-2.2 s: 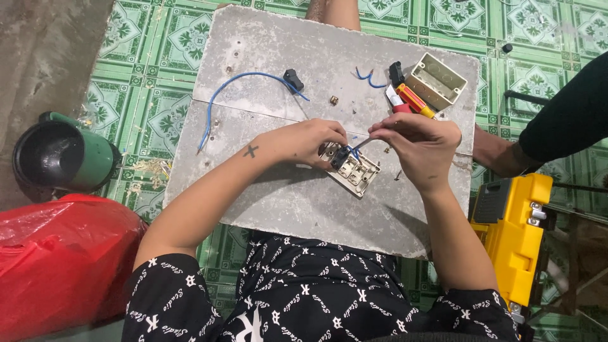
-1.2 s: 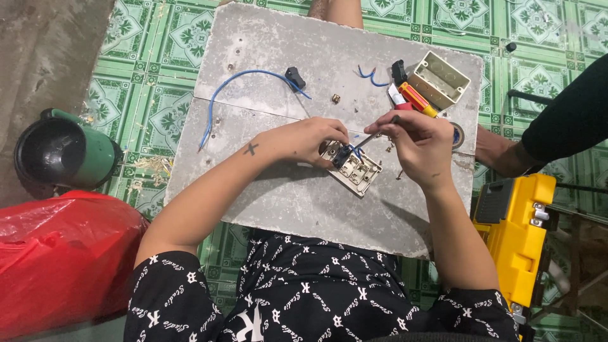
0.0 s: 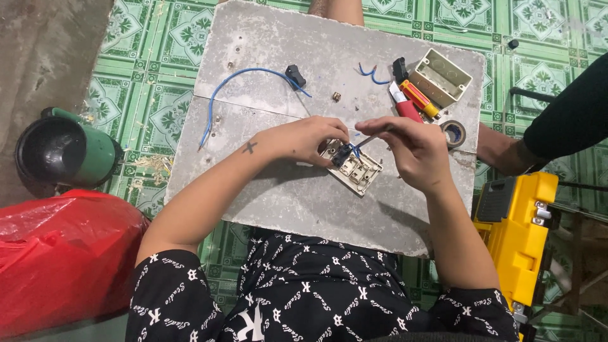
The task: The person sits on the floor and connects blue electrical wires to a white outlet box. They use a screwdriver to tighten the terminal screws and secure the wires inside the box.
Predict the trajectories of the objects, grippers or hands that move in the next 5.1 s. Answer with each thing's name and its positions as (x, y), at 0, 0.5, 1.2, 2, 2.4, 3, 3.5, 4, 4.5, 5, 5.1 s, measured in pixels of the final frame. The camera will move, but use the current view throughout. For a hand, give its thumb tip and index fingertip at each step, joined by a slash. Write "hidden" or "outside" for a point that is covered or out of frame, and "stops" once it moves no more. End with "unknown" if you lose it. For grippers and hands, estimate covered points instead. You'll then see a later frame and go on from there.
red and yellow screwdriver handle: (419, 98) (419, 98) (419, 98) (419, 98) (419, 98) (415, 95) (464, 97) (449, 118) (433, 120) (408, 120) (406, 121)
left hand: (328, 163)/(343, 145) (332, 168)/(348, 146) (331, 168)/(348, 146) (363, 152)/(358, 151) (361, 152)/(363, 148) stops
right hand: (375, 130)/(367, 126) (371, 126)/(371, 127) (360, 137)/(374, 129) (358, 132)/(366, 127) (436, 90)/(438, 90) (418, 110)/(425, 97) (428, 118)/(485, 72) (417, 133)/(500, 97) (426, 125)/(443, 109) (402, 125)/(383, 109) (403, 130)/(381, 104)

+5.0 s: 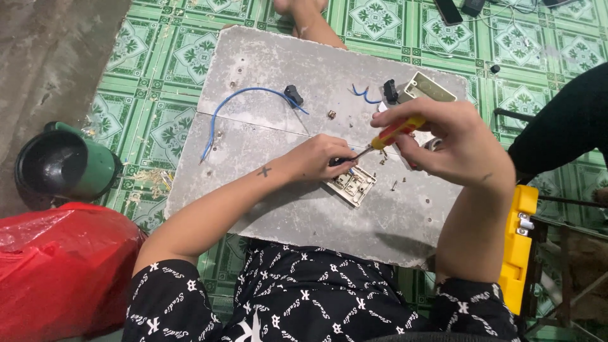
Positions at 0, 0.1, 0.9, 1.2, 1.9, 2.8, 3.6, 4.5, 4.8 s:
metal screwdriver shaft: (363, 152) (362, 152) (356, 151) (353, 155) (352, 154) (351, 159) (355, 156) (372, 153) (372, 153)
red and yellow screwdriver handle: (397, 130) (395, 131) (382, 121) (372, 135) (373, 123) (371, 134) (382, 128) (435, 127) (453, 112)
left hand: (354, 165)/(358, 163) (353, 165)/(358, 162) (334, 184)/(357, 159) (333, 184)/(353, 159) (333, 186)/(343, 158) stops
right hand: (393, 137)/(375, 123) (394, 142)/(373, 119) (373, 115)/(369, 79) (372, 131)/(362, 111) (377, 120)/(371, 92) (379, 140)/(364, 108) (374, 135)/(378, 108) (464, 112)/(441, 94) (445, 114)/(425, 92)

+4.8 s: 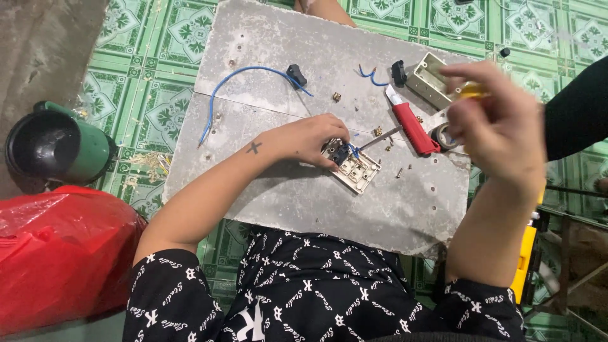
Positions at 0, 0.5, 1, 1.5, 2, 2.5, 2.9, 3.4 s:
metal screwdriver shaft: (379, 139) (391, 134) (412, 122) (386, 126) (356, 111) (348, 118) (347, 102) (347, 102)
red and yellow screwdriver handle: (469, 97) (420, 135) (429, 133) (403, 138) (406, 110) (387, 123) (394, 104) (394, 104)
white outlet plate with wired socket: (351, 166) (354, 167) (356, 161) (370, 162) stops
left hand: (336, 172)/(347, 144) (333, 172)/(341, 145) (348, 158)/(359, 127) (357, 138)/(365, 135) (330, 119)/(330, 121) (329, 130)/(327, 122) (305, 175)/(308, 161) (289, 196)/(288, 167)
right hand: (461, 99)/(442, 74) (392, 125)/(390, 129) (423, 112)/(415, 113) (390, 122)/(388, 123) (403, 117)/(405, 70) (379, 135)/(373, 102) (425, 176)/(447, 144) (430, 177)/(443, 159)

